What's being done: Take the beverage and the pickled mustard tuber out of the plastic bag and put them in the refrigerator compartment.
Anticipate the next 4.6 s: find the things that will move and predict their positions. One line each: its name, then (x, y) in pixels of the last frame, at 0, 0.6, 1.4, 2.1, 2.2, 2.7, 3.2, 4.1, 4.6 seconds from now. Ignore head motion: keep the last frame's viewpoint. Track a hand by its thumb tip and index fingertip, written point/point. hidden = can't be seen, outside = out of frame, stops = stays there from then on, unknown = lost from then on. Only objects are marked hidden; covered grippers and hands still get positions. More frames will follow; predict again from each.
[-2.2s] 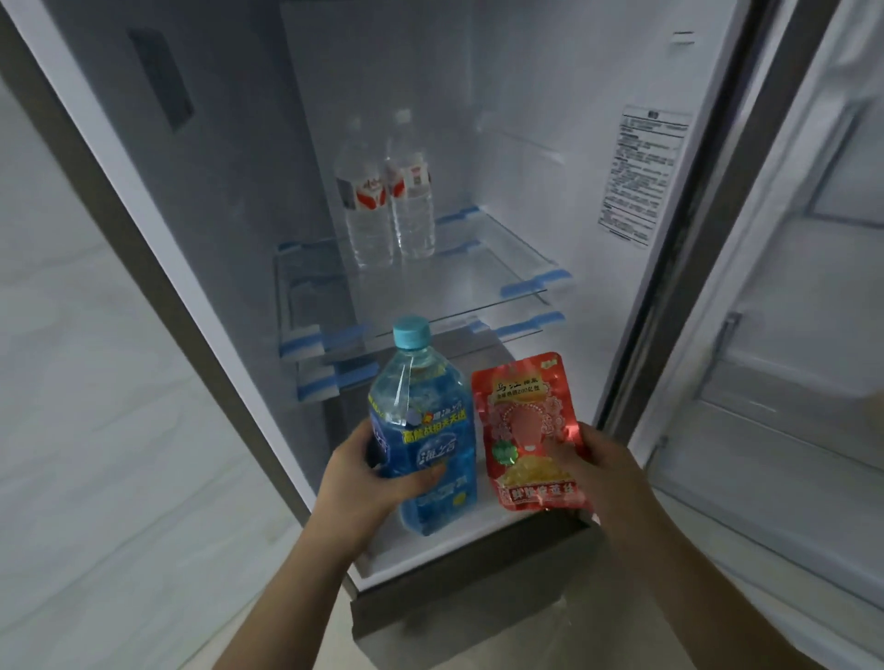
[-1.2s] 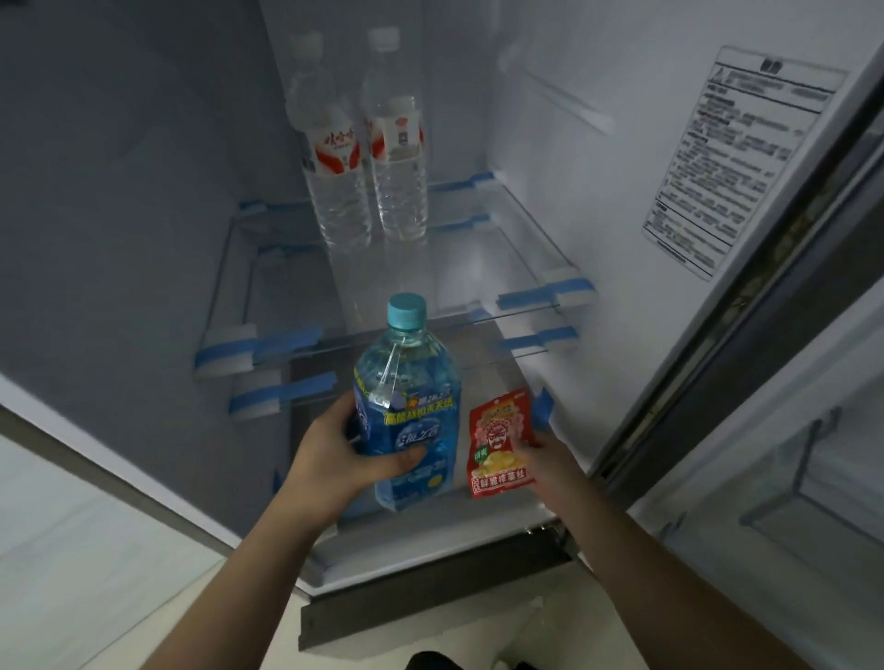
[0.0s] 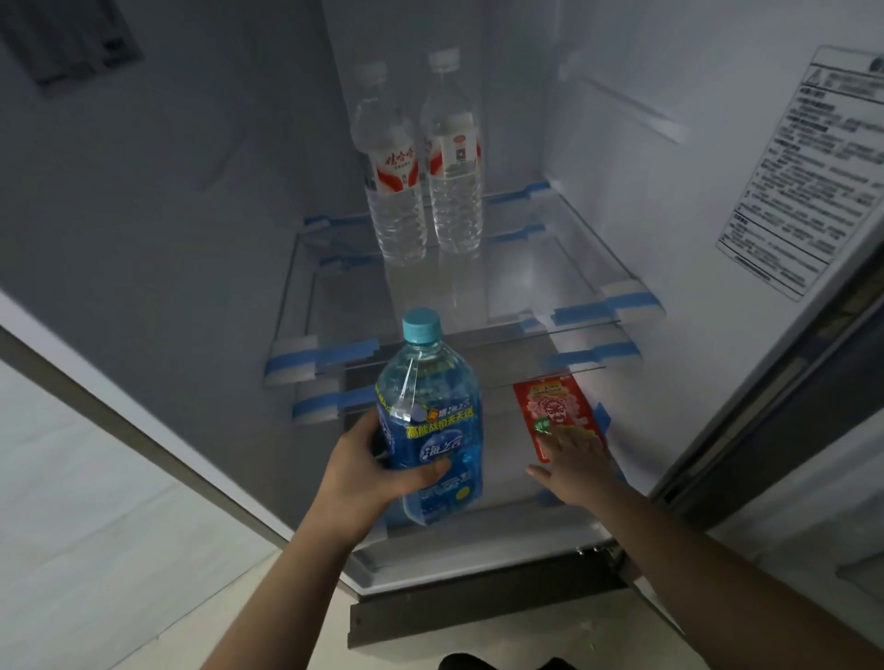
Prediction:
blue beverage bottle: (431, 421) (427, 373) (431, 233) (438, 232) (437, 231) (436, 224) (433, 209) (436, 216) (436, 216)
left hand: (444, 473)/(422, 422) (434, 431)/(415, 374) (450, 281)/(425, 234) (453, 262)/(427, 222) (454, 261)/(427, 222) (454, 251)/(417, 223) (423, 249)/(393, 228) (401, 454)/(409, 413) (545, 569)/(554, 498)
right hand: (525, 464)/(542, 427) (491, 430)/(472, 418) (472, 313)/(479, 270) (461, 293)/(462, 268) (462, 291)/(463, 265) (458, 284)/(466, 264) (444, 277)/(468, 261) (467, 434)/(488, 390) (575, 621)/(611, 550)

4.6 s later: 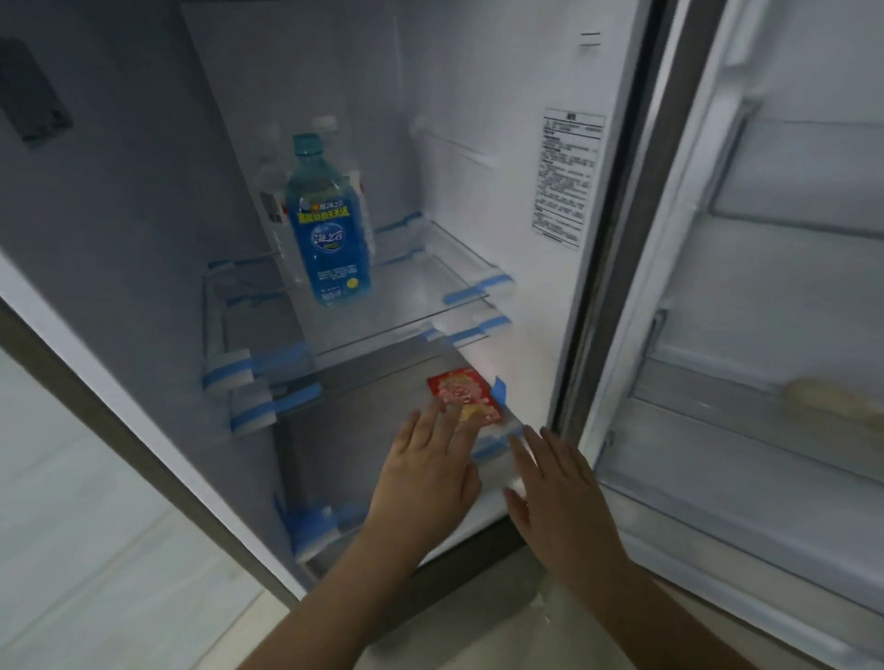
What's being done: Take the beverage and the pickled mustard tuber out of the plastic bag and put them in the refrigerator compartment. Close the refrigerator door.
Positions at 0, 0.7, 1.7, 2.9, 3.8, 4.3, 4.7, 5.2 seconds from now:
gray refrigerator door: (760, 318) (760, 318) (760, 318) (679, 384) (461, 405) (431, 387) (434, 361) (417, 333)
left hand: (470, 464)/(468, 420) (735, 608)/(727, 549) outside/(739, 588) outside outside outside outside outside
right hand: (503, 510)/(517, 452) (801, 639)/(815, 580) outside outside outside outside outside outside/(280, 630)

